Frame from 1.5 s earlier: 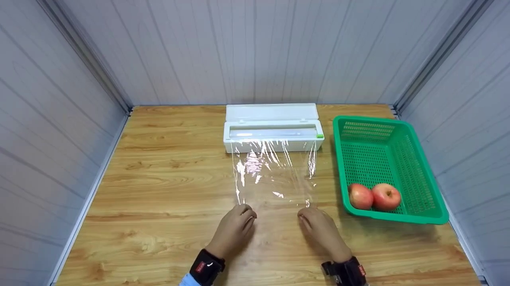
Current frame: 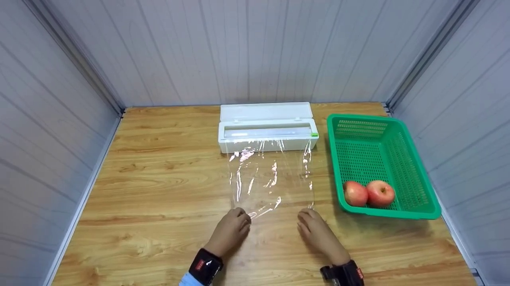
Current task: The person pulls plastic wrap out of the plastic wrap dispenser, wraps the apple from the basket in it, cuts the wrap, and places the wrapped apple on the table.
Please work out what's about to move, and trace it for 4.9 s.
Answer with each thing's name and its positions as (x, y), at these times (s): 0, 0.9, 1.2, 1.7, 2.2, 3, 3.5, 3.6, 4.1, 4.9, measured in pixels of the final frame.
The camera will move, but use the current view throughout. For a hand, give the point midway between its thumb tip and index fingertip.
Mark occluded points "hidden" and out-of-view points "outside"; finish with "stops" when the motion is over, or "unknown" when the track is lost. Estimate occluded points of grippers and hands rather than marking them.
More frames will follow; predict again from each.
red apple: (355, 194) (355, 194) (353, 193) (353, 190) (353, 189) (355, 186) (354, 182) (349, 183) (296, 200) (269, 199)
right hand: (296, 217) (353, 184) (351, 186) (349, 185) (349, 185) (354, 182) (353, 180) (348, 182) (291, 196) (269, 191)

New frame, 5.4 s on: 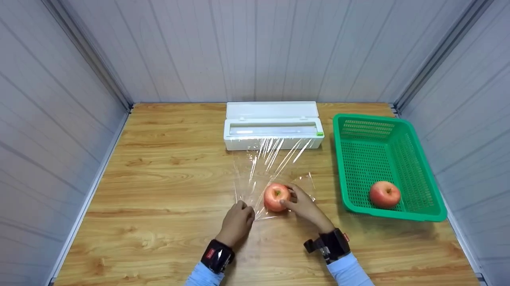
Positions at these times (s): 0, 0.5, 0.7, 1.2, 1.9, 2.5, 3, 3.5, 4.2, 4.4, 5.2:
red apple: (277, 198) (278, 198) (279, 200) (279, 200) (279, 200) (279, 200) (279, 200) (279, 200) (280, 195) (279, 192) (277, 183)
left hand: (249, 217) (249, 216) (249, 216) (249, 216) (249, 216) (248, 216) (248, 216) (249, 215) (248, 206) (247, 204) (246, 189)
right hand: (279, 191) (284, 191) (292, 191) (306, 202) (306, 203) (305, 204) (307, 204) (308, 203) stops

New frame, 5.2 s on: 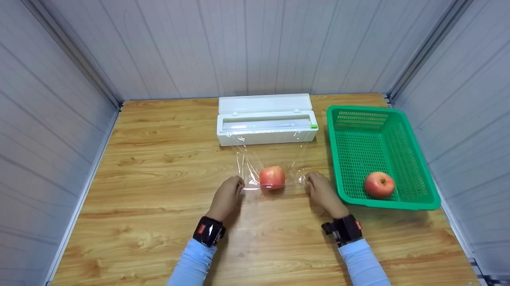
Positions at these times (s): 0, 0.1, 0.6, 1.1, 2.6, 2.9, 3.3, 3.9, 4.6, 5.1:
clear plastic wrap sheet: (269, 159) (269, 159) (269, 156) (268, 152) (269, 149) (268, 148) (269, 148) (268, 148) (270, 148) (283, 149)
red apple: (273, 178) (272, 177) (271, 173) (270, 168) (267, 154) (267, 153) (267, 153) (268, 151) stops
left hand: (241, 185) (241, 183) (239, 177) (239, 167) (238, 145) (236, 143) (236, 142) (237, 146) (238, 138) (263, 124)

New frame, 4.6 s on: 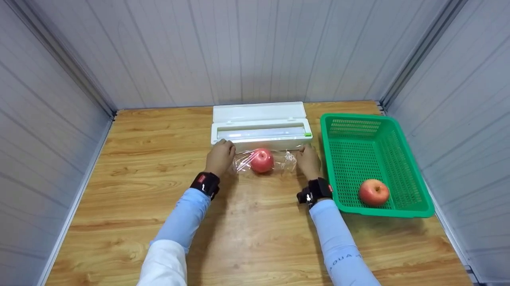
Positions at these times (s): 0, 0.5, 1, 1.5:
clear plastic wrap sheet: (264, 157) (276, 158) stops
left hand: (232, 146) (257, 133) (278, 135) (281, 135)
right hand: (297, 151) (301, 145) (301, 142) (299, 139)

